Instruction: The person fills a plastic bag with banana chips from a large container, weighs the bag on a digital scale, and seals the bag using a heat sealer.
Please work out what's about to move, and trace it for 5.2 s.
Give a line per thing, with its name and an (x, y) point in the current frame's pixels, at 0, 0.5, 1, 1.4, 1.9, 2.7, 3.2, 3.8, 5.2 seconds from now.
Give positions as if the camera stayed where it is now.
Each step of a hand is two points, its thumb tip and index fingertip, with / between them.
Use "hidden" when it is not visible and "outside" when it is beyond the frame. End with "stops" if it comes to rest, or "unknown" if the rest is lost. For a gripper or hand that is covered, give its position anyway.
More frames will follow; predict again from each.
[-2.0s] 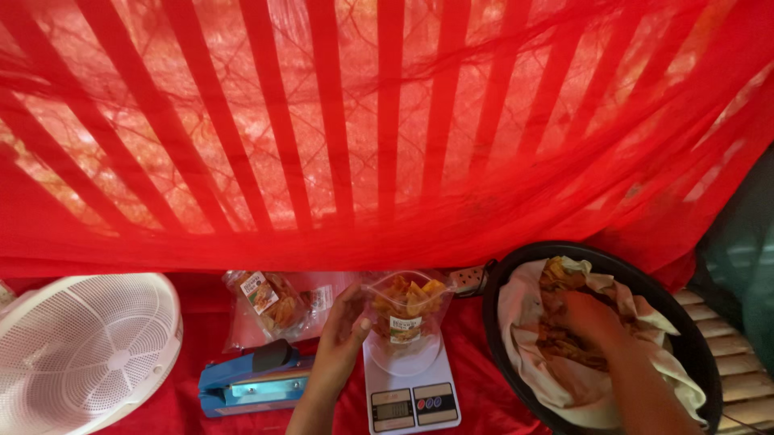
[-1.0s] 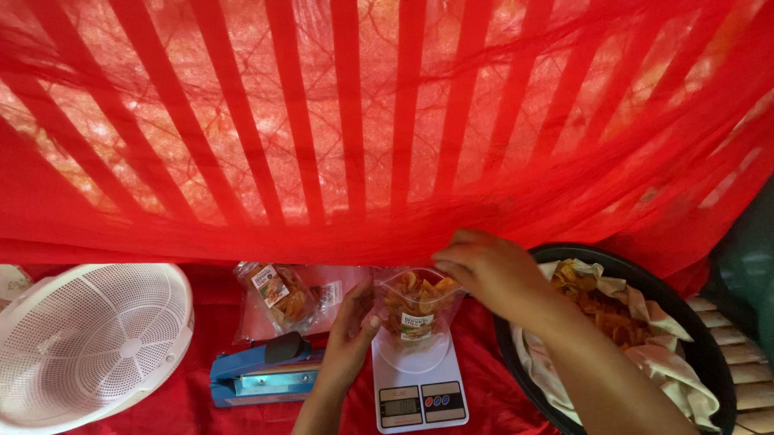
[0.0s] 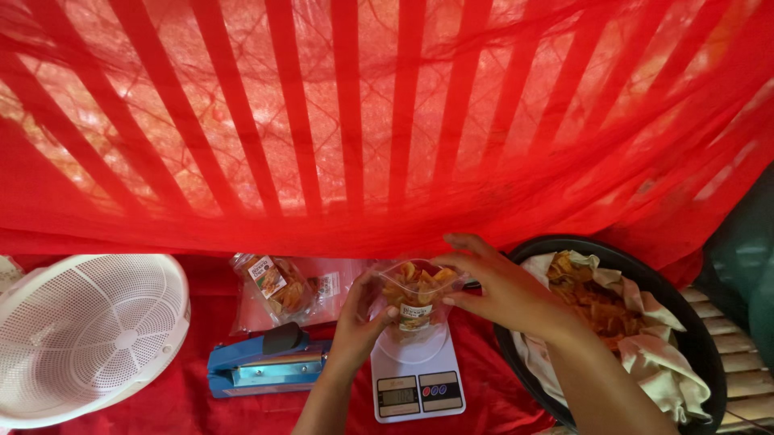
clear zip bag of banana chips: (415, 300) (419, 306) (422, 299) (422, 271) (427, 240) (426, 244) (429, 251) (421, 249) (428, 305)
left hand: (396, 311)/(379, 269) (401, 305)/(395, 273) (388, 270)/(393, 268) (377, 230)/(380, 222) (373, 285)/(390, 283) (380, 293)/(390, 275) (389, 301)/(400, 282) (394, 300)/(405, 285) (428, 287)/(421, 258)
right hand: (449, 301)/(433, 257) (442, 308)/(422, 266) (454, 304)/(444, 281) (460, 255)/(437, 241) (475, 217)/(458, 209) (461, 215)/(449, 191) (451, 237)/(453, 226) (439, 223)/(432, 212) (459, 269)/(457, 261)

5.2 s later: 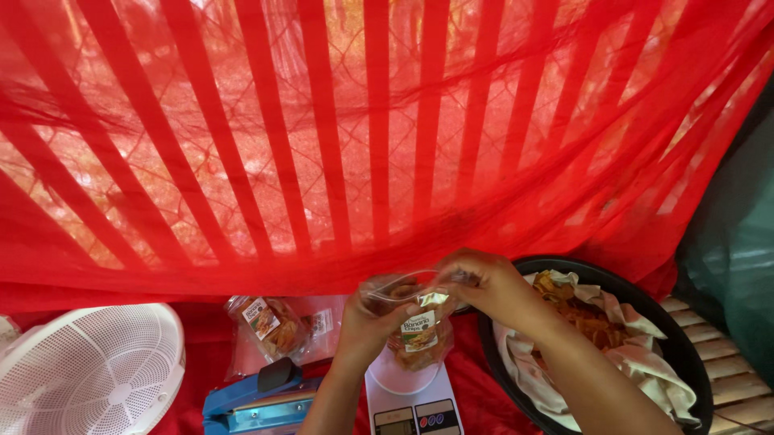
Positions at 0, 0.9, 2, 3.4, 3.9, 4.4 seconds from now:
clear zip bag of banana chips: (417, 324) (411, 329) (420, 331) (437, 325) stops
left hand: (416, 306)/(407, 279) (406, 306)/(399, 290) (408, 286)/(412, 279) (437, 287)/(434, 277) (421, 298)/(424, 279) (388, 303)/(382, 295)
right hand: (443, 287)/(441, 279) (434, 307)/(426, 298) (433, 302)/(417, 289) (452, 283)/(443, 274) (457, 287)/(445, 277) (461, 285)/(455, 282)

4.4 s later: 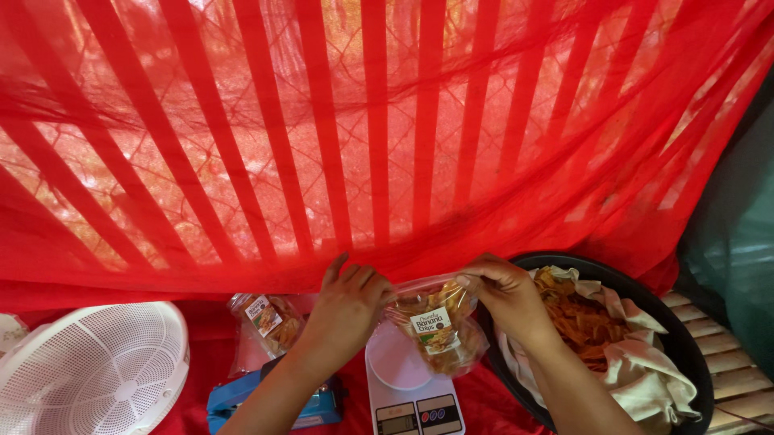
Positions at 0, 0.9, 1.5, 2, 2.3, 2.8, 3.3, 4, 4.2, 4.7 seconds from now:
clear zip bag of banana chips: (438, 324) (431, 322) (413, 319) (355, 288) (357, 299) (371, 272) (363, 273) (370, 273) (389, 256) (408, 265)
clear zip bag of banana chips: (272, 323) (272, 323) (272, 323) (272, 323) (272, 323) (272, 323) (274, 316) (276, 319) (278, 320) (247, 323)
left hand: (389, 299)/(383, 291) (418, 310)/(424, 302) (385, 270)/(396, 270) (337, 253)/(342, 250) (331, 252)/(343, 251) (286, 247)/(300, 234) (259, 302)/(254, 321) (268, 297)/(263, 298) (272, 302)/(265, 301) (249, 304)/(251, 291)
right hand: (461, 281)/(455, 277) (466, 266)/(454, 264) (441, 271)/(432, 272) (371, 246)/(363, 243) (389, 252)/(379, 251) (405, 225)/(400, 226) (387, 236)/(383, 238) (377, 248)/(381, 252) (393, 239)/(403, 230) (422, 240)/(436, 238)

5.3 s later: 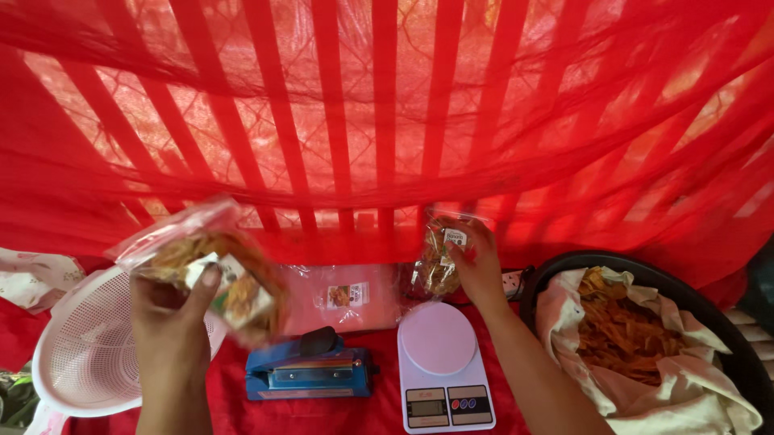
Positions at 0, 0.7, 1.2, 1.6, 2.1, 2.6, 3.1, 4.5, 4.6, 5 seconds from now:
clear zip bag of banana chips: (443, 254) (443, 236) stops
clear zip bag of banana chips: (215, 275) (374, 429) (346, 425) (290, 428) (289, 415) (291, 403) (290, 406) (325, 396) (331, 401) (318, 398)
blue heat sealer: (307, 369) (307, 369) (307, 369) (303, 351) (290, 339) (276, 347) (277, 345) (287, 341) (292, 342) (298, 342)
left hand: (215, 277)/(169, 250) outside/(367, 394) (337, 427)/(338, 399) (292, 419)/(304, 399) (271, 414)/(292, 392) (268, 404)/(294, 380) (265, 408)/(288, 382) (309, 403)/(324, 383) (326, 402)/(334, 384) (317, 398)/(319, 385)
right hand: (448, 246)/(457, 224) (395, 389)/(390, 396) (378, 372)/(374, 367) (355, 388)/(363, 318) (331, 371)/(353, 318) (319, 380)/(344, 326) (340, 362)/(347, 341) (351, 380)/(352, 320) (360, 373)/(353, 321) (373, 379)/(362, 322)

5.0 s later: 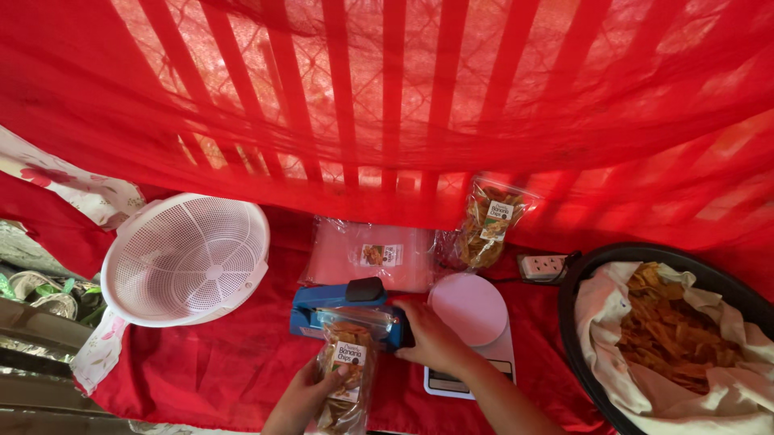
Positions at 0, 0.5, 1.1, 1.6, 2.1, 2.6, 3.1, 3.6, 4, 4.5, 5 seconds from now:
left hand: (343, 367)/(344, 355) (339, 363)/(348, 356) (338, 364)/(348, 359) (337, 367)/(345, 359) (335, 369)/(338, 360) (312, 362)/(324, 354) (320, 362)/(330, 348) (324, 375)/(330, 357) (317, 373)/(328, 358) (316, 375)/(328, 358) (331, 387)/(334, 361)
right hand: (400, 358)/(394, 301) (372, 312)/(356, 293) (384, 322)/(368, 303) (388, 325)/(372, 306) (386, 324)/(375, 307) stops

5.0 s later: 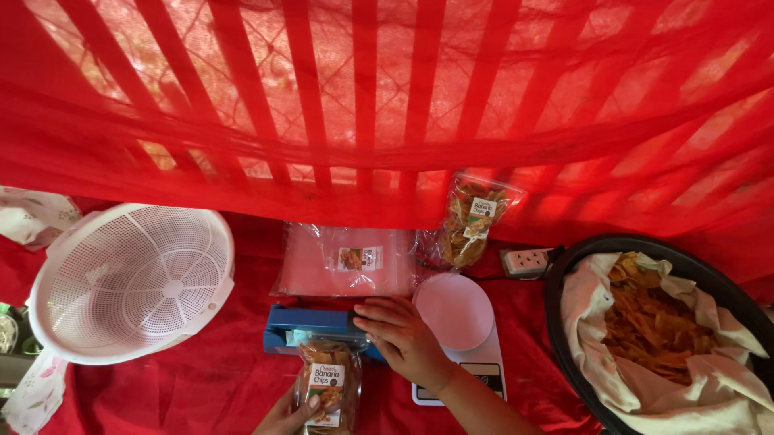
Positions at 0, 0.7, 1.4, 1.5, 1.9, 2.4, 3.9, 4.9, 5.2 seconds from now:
clear zip bag of banana chips: (475, 220) (475, 220) (475, 220) (475, 220) (475, 220) (475, 220) (475, 220) (499, 234) (420, 395)
clear zip bag of banana chips: (327, 387) (362, 401) (396, 401) (394, 401) (391, 394) (390, 399) (200, 236) stops
left hand: (316, 397)/(318, 368) (362, 417)/(362, 362) (378, 399)/(380, 358) (378, 372)/(381, 345) (370, 342)/(379, 336) (362, 342)/(372, 345) (197, 233)/(180, 225) (371, 391)/(370, 340) (404, 411)/(392, 359)
right hand: (369, 336)/(357, 321) (408, 315)/(391, 311) (424, 348)/(421, 349) (424, 349)/(419, 350) (427, 348)/(417, 340) (423, 346)/(417, 349) (477, 336)/(464, 325) (568, 219)/(571, 219) (469, 347)/(467, 343)

